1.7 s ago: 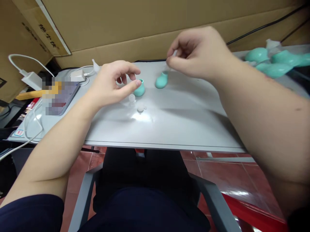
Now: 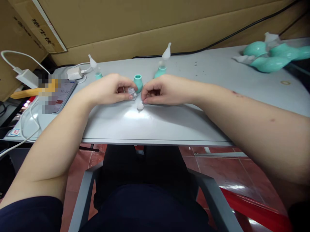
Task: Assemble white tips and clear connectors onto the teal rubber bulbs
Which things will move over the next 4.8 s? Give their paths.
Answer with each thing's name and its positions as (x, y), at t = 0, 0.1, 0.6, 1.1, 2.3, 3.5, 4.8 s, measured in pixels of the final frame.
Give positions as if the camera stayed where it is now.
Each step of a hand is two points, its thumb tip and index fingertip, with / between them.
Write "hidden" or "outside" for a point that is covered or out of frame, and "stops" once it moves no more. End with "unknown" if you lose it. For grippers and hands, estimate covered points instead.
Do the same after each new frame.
clear plastic connector: (132, 93) (132, 92) (135, 89) (136, 87) (138, 88) (139, 84) (137, 83)
tiny clear valve piece: (143, 102) (142, 97) (140, 88) hidden hidden hidden hidden
left hand: (131, 98)/(135, 94) (131, 97)/(134, 94) (133, 95)/(137, 93) (137, 92)/(139, 89) (142, 95)/(139, 92) (142, 89)/(144, 87) (146, 90)/(135, 84)
right hand: (143, 103)/(144, 104) (139, 100)/(143, 98) (134, 91)/(140, 88) (133, 88)/(142, 85) (136, 87)/(142, 85) (138, 84)/(147, 85) (138, 84)/(145, 82)

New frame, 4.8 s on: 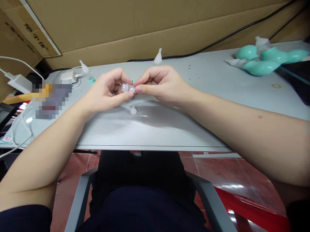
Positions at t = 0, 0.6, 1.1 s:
clear plastic connector: (128, 88) (113, 93) (117, 97)
white nozzle tip: (133, 110) (132, 111) (139, 100)
left hand: (137, 95)/(127, 88) (119, 100)/(115, 100) (119, 106)/(120, 107)
right hand: (127, 90)/(137, 87) (134, 115)/(130, 113) (131, 104)/(132, 96)

